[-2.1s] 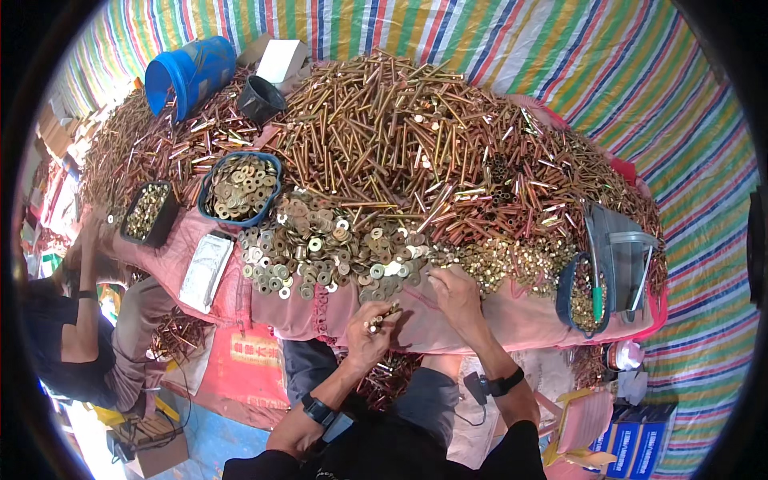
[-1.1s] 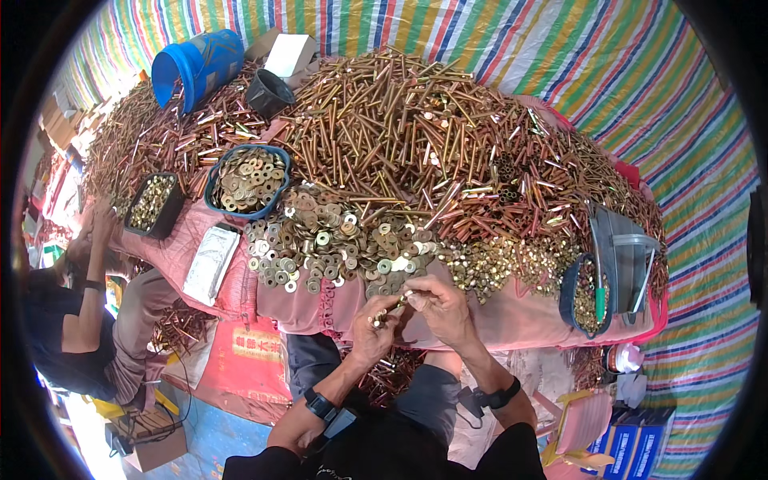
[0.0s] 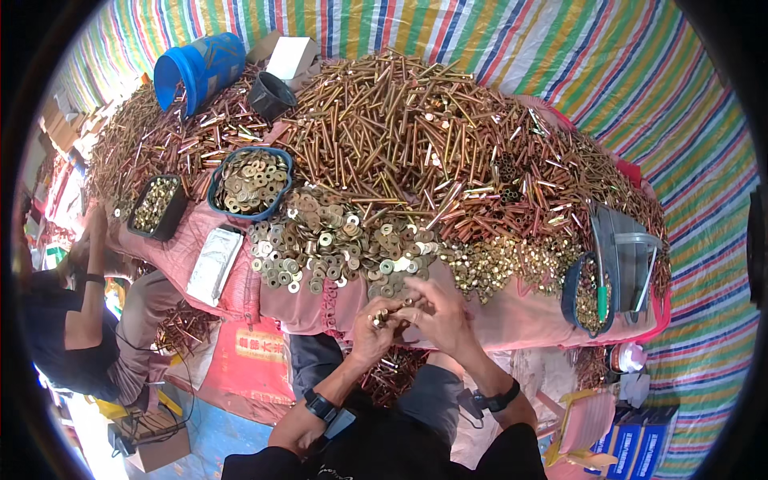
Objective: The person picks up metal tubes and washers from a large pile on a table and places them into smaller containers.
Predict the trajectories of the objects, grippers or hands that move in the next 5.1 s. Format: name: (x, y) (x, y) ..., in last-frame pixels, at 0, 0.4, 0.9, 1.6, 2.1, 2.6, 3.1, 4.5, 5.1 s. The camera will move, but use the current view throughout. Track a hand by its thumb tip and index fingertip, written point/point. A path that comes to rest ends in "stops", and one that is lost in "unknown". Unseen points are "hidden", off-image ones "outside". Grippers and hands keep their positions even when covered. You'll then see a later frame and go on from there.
bunch of brass-coloured bolts: (380, 318) (381, 318) (365, 305) (388, 306) (384, 313) (390, 311) (390, 310) (401, 314) (401, 313)
assembled expansion bolt: (400, 311) (405, 310) (413, 324) hidden hidden hidden hidden hidden hidden
flat metal washer: hidden hidden hidden (432, 278) (420, 283) (418, 300) (411, 305) hidden hidden
copper-coloured metal tube: hidden hidden hidden hidden hidden hidden hidden (435, 221) (421, 293)
left hand: (397, 313)/(400, 306) (396, 317)/(401, 308) (389, 295)/(388, 289) (415, 303)/(410, 297) (411, 311)/(408, 299) (412, 309)/(410, 300) (409, 309)/(408, 306) (407, 314)/(413, 302) (407, 315)/(411, 308)
right hand: (403, 310)/(410, 298) (393, 317)/(408, 301) (416, 306)/(419, 303) (428, 277)/(434, 273) (435, 276)/(433, 280) (424, 290)/(421, 294) (419, 294)/(417, 299) (442, 222)/(444, 214) (435, 281)/(438, 267)

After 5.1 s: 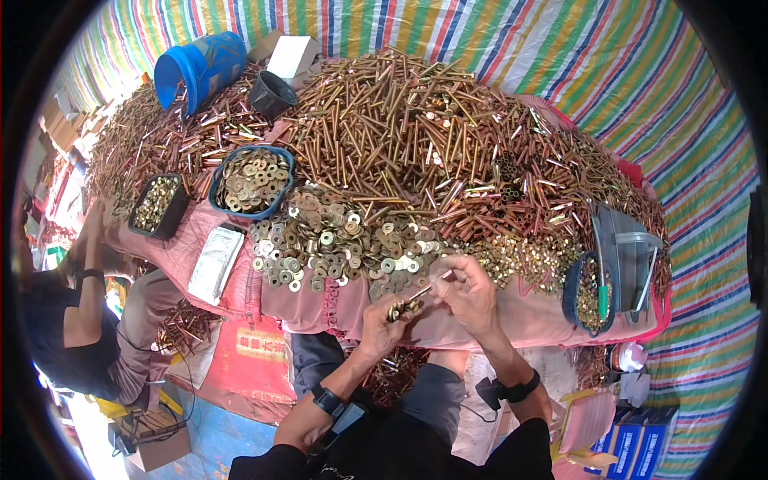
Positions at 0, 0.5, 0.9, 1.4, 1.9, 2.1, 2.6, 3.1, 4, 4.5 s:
bunch of brass-coloured bolts: (402, 312) (402, 311) (402, 313) (392, 314) (387, 310) (379, 305) (375, 301) (392, 310) stops
copper-coloured metal tube: (422, 292) (451, 278) (423, 295) hidden hidden hidden hidden hidden hidden hidden
small brass nut: hidden hidden hidden hidden hidden (441, 256) (430, 291) (419, 284) (413, 293) hidden
left hand: (408, 314)/(413, 307) (409, 314)/(413, 301) (411, 315)/(414, 299) (408, 310)/(410, 299) (405, 306)/(405, 290) (402, 301)/(404, 291) (397, 296)/(402, 291) (407, 309)/(411, 300) stops
right hand: (436, 280)/(440, 266) (441, 292)/(457, 260) (425, 301)/(436, 275) (450, 269)/(453, 260) (441, 250)/(444, 242) (439, 261)/(443, 254) (434, 298)/(437, 289) (428, 298)/(422, 288) (421, 298)/(417, 287) (423, 299)/(419, 295)

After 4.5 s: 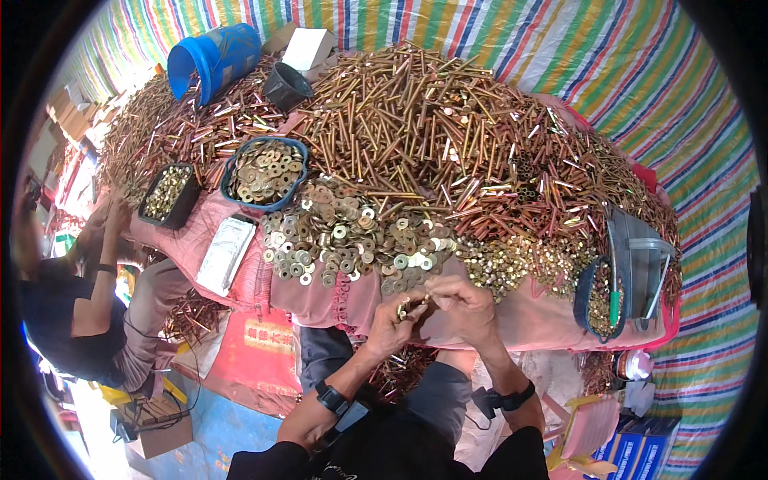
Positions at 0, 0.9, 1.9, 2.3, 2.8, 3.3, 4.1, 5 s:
assembled expansion bolt: (420, 300) (418, 301) (430, 304) (425, 306) (434, 314) hidden hidden hidden
flat metal washer: hidden hidden hidden hidden hidden (433, 281) (423, 309) hidden
left hand: (421, 308)/(425, 299) (420, 309)/(427, 296) (416, 312)/(424, 301) (416, 314)/(424, 302) (417, 304)/(420, 295) (413, 308)/(417, 291) (410, 321)/(426, 308) (413, 314)/(424, 291)
right hand: (436, 297)/(432, 293) (439, 303)/(430, 300) (423, 304)/(432, 287) (421, 309)/(436, 296) (437, 297)/(443, 294) (432, 281)/(441, 277) (430, 295)/(431, 298) (454, 270)/(460, 253)

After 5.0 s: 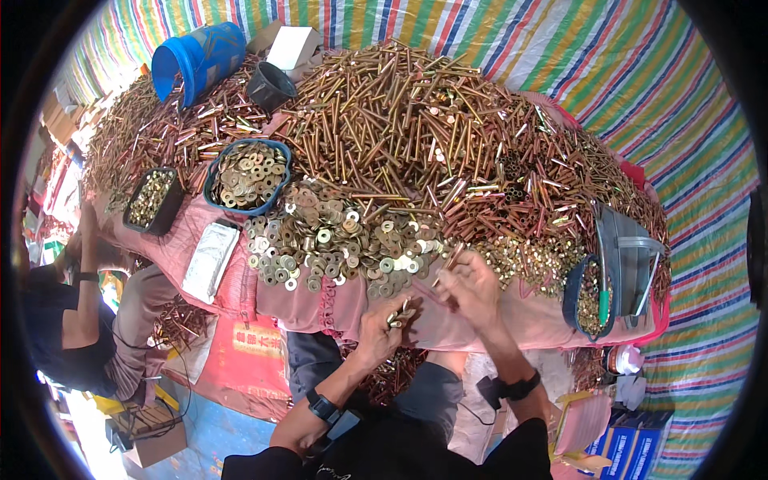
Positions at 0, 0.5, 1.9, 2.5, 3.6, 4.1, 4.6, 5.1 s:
bunch of brass-coloured bolts: (397, 317) (394, 325) (393, 323) (391, 323) (381, 312) (388, 306) (384, 313) (392, 309)
left hand: (400, 317)/(411, 294) (401, 320)/(405, 291) (393, 322)/(409, 296) (397, 323)/(412, 306) (396, 302)/(395, 293) (405, 301)/(405, 285) (397, 310)/(404, 294) (398, 308)/(398, 278)
right hand: (440, 273)/(446, 255) (406, 312)/(404, 287) (414, 307)/(411, 298) (403, 317)/(409, 299) (412, 280)/(415, 278) (406, 263)/(406, 261) (399, 297)/(396, 291) (452, 246)/(449, 238)

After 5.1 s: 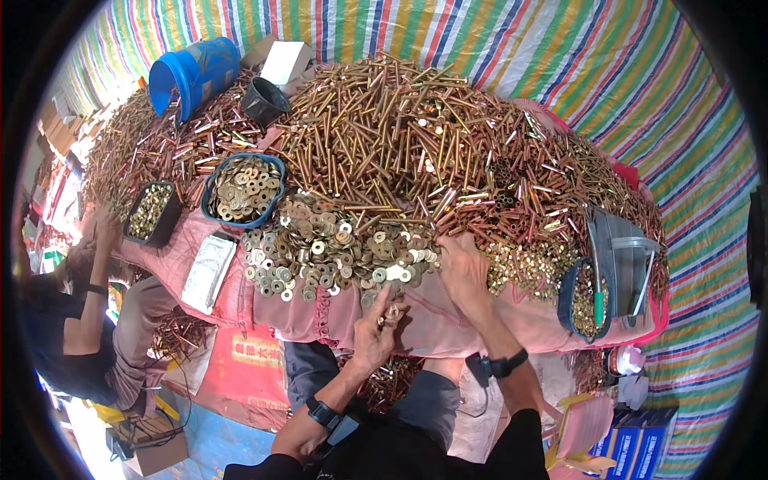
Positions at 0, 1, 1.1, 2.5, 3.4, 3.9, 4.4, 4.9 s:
copper-coloured metal tube: hidden (439, 282) (440, 283) (413, 290) hidden hidden hidden hidden
left hand: (392, 316)/(392, 287) (394, 313)/(394, 288) (394, 314)/(395, 288) (399, 317)/(402, 294) (391, 316)/(392, 295) (393, 318)/(396, 301) (393, 320)/(396, 307) (394, 320)/(395, 309)
right hand: (444, 255)/(441, 247) (444, 291)/(445, 281) (445, 293)/(447, 284) (412, 294)/(426, 262) (431, 271)/(434, 269) (403, 310)/(397, 300) (395, 311)/(396, 301) (387, 317)/(398, 306)

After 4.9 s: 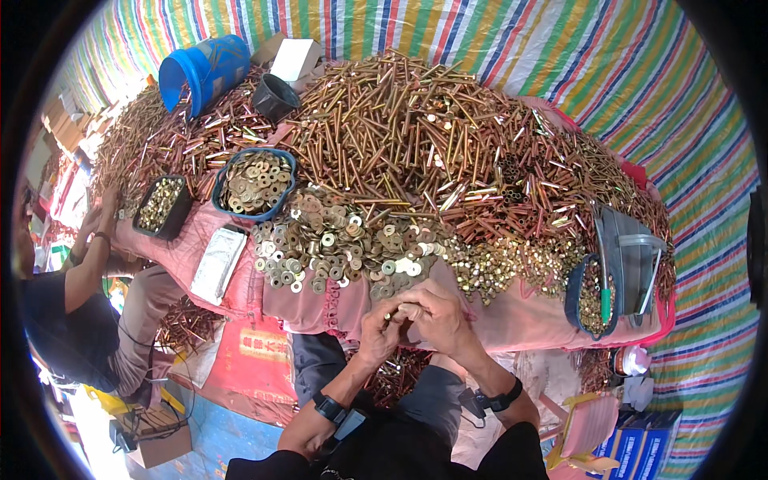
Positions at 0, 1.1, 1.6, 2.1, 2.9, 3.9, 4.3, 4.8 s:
bunch of brass-coloured bolts: (390, 316) (381, 312) (400, 308) (401, 309) (402, 313) (399, 308) (400, 308) (406, 312)
assembled expansion bolt: (404, 310) (422, 338) hidden hidden hidden hidden hidden hidden
flat metal washer: hidden hidden (425, 277) (431, 276) (403, 312) hidden hidden hidden
small brass nut: hidden hidden hidden hidden hidden hidden (439, 262) (418, 300)
left hand: (402, 313)/(403, 302) (401, 309)/(403, 289) (412, 309)/(417, 293) (411, 309)/(415, 293) (413, 313)/(389, 272) (405, 316)/(405, 307) stops
right hand: (396, 309)/(407, 298) (427, 320)/(434, 316) (422, 278)/(430, 277) (433, 278)/(436, 278) (438, 302)/(449, 295) (434, 279)/(439, 269) (438, 265)/(443, 258) (422, 302)/(416, 290)

